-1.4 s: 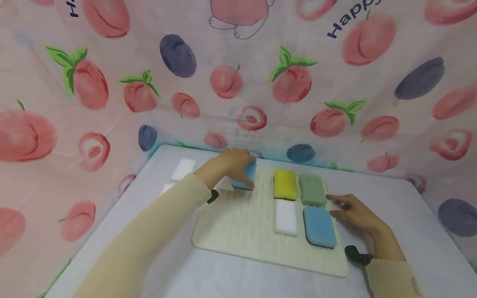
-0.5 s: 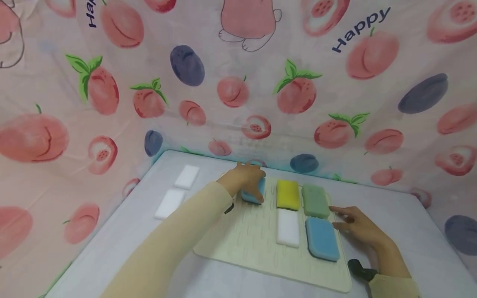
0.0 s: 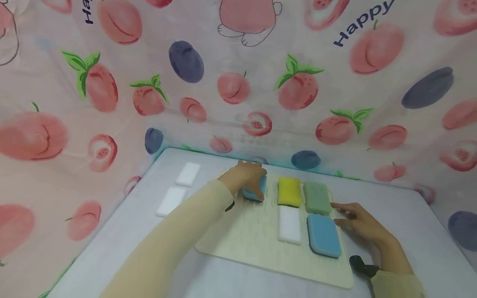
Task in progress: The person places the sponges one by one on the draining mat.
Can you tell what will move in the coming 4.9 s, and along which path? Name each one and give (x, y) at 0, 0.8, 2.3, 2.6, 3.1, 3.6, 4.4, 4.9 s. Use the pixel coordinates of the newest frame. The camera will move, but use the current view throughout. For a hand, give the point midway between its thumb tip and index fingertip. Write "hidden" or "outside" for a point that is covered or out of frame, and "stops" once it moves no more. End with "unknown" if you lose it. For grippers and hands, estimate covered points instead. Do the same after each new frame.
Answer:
white sponge: (188, 174) (188, 174) (188, 174) (188, 174) (192, 174) (197, 174) (197, 173) (200, 172)
left hand: (266, 186) (265, 185) (221, 172) (209, 172) (199, 174) (201, 175) stops

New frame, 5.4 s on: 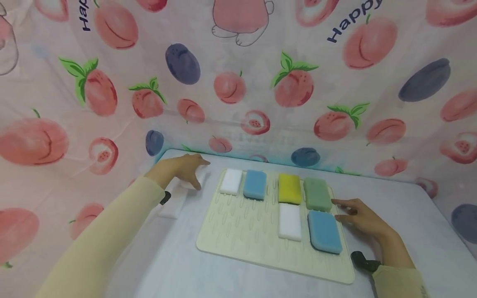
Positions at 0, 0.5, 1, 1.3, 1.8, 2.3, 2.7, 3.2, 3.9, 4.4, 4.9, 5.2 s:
white sponge: (200, 174) (201, 180) (206, 188) (212, 193) (216, 198) (220, 203) (223, 207) stops
left hand: (207, 176) (209, 183) (215, 190) (220, 195) (225, 200) (228, 205) (231, 210) (233, 213) (232, 211) (226, 206) (211, 201) (201, 202)

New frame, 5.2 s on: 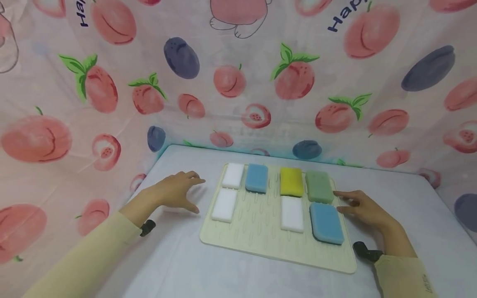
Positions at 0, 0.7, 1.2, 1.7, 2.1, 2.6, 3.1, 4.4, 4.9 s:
white sponge: (170, 192) (170, 192) (171, 199) (171, 201) (175, 199) (180, 201) (181, 203) (200, 202) (213, 202)
left hand: (203, 196) (187, 198) (188, 198) (187, 198) (190, 197) (195, 197) (200, 196) (225, 197) (234, 197)

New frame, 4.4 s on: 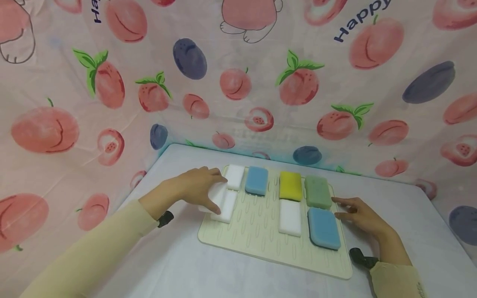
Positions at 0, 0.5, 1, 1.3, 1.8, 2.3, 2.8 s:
white sponge: (216, 195) (227, 196) (236, 198) (243, 201) (249, 204) (252, 208) (253, 209)
left hand: (225, 197) (235, 198) (245, 200) (252, 203) (257, 206) (260, 209) (261, 211)

